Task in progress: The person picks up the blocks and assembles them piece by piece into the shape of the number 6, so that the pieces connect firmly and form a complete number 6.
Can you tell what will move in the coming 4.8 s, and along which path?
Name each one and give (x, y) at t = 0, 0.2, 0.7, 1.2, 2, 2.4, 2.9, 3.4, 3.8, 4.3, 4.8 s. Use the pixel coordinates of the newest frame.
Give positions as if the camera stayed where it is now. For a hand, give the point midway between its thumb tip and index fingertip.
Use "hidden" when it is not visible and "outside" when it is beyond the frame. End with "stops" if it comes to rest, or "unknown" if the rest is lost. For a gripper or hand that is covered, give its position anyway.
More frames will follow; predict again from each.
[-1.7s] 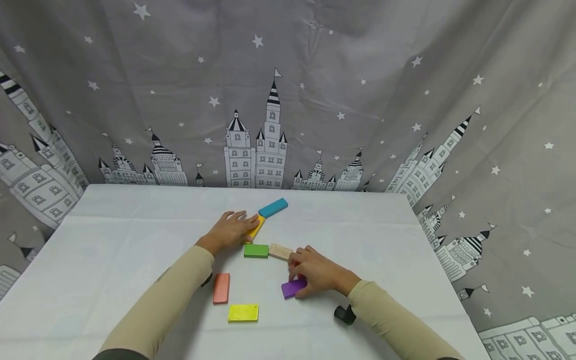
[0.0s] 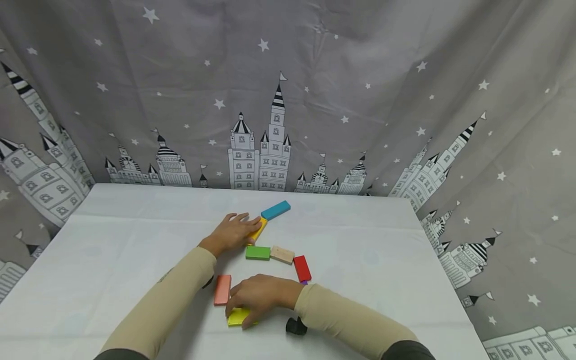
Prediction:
bright yellow block: (241, 316) (243, 315) (253, 301) (260, 296) (265, 293) (266, 294) (268, 296) (269, 293) stops
right hand: (225, 321) (227, 319) (237, 303) (244, 298) (249, 298) (250, 299) (253, 300) (253, 294) (259, 287) stops

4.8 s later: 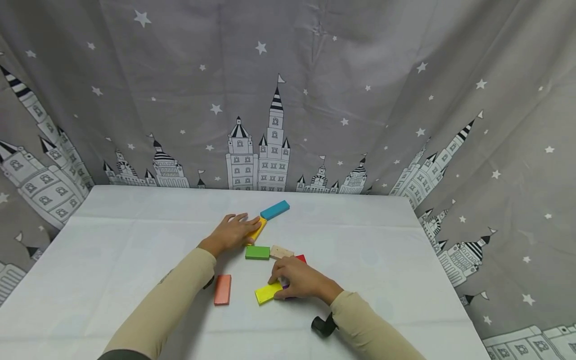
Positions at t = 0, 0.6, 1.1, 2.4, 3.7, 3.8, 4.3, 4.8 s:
salmon orange block: (222, 290) (222, 290) (222, 290) (226, 295) (228, 285) (228, 283) (231, 276) (235, 267)
left hand: (248, 232) (250, 236) (249, 233) (213, 297) (215, 286) (215, 283) (218, 276) (222, 267)

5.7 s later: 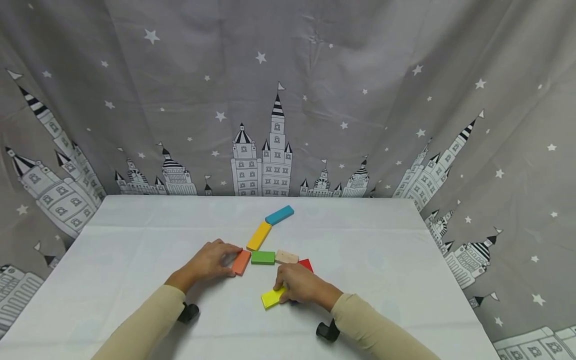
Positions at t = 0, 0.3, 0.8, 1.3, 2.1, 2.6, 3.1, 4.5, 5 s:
bright yellow block: (274, 297) (273, 297) (274, 297) (274, 297) (274, 297) (274, 297) (273, 297) (265, 295) (250, 289)
left hand: (228, 263) (229, 262) (230, 260) (229, 260) (230, 257) (234, 249) (240, 248) stops
right hand: (266, 296) (266, 295) (266, 295) (266, 295) (266, 296) (266, 295) (266, 295) (255, 296) (241, 288)

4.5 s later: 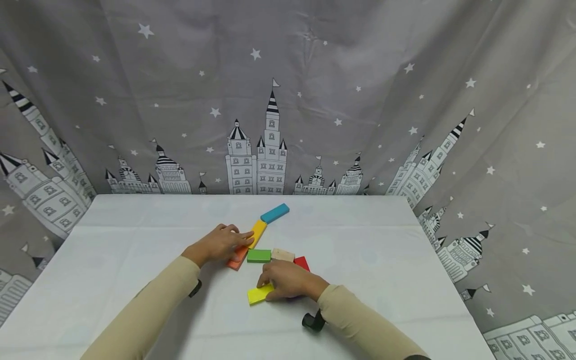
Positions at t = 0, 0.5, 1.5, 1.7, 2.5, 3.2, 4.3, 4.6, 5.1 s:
bright yellow block: (261, 293) (246, 287) (241, 278) (241, 277) (241, 277) (238, 277) (234, 282) stops
right hand: (251, 293) (237, 286) (232, 278) (233, 278) (232, 278) (224, 278) (221, 284) stops

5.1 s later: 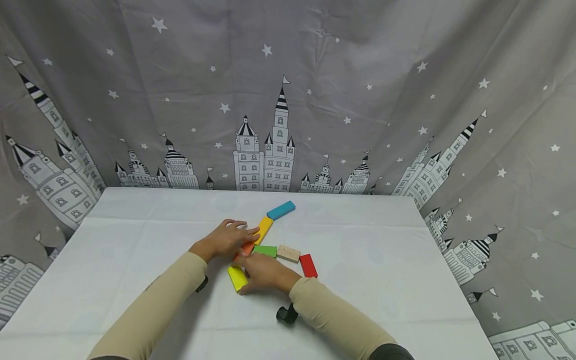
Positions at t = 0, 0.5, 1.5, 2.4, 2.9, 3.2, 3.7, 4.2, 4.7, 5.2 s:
purple block: hidden hidden (303, 291) (301, 288) (288, 289) (280, 290) (265, 293) (258, 296) stops
right hand: (226, 279) (225, 279) (273, 281) (287, 290) (275, 290) (265, 292) (250, 295) (243, 296) stops

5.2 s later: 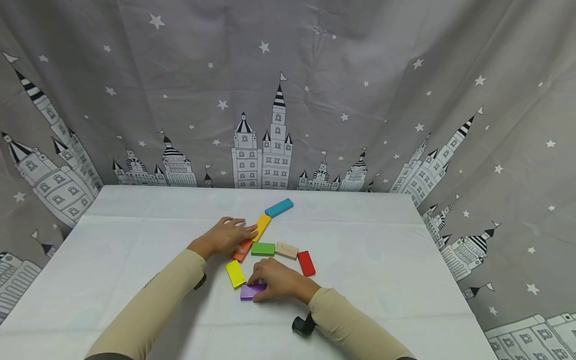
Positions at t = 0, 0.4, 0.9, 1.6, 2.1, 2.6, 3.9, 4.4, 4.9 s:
red block: (306, 263) (306, 263) (306, 263) (306, 263) (305, 265) (304, 269) (287, 277) (278, 280) (276, 281)
right hand: (240, 292) (240, 292) (254, 280) (291, 262) (295, 263) (291, 269) (273, 278) (265, 281) (264, 283)

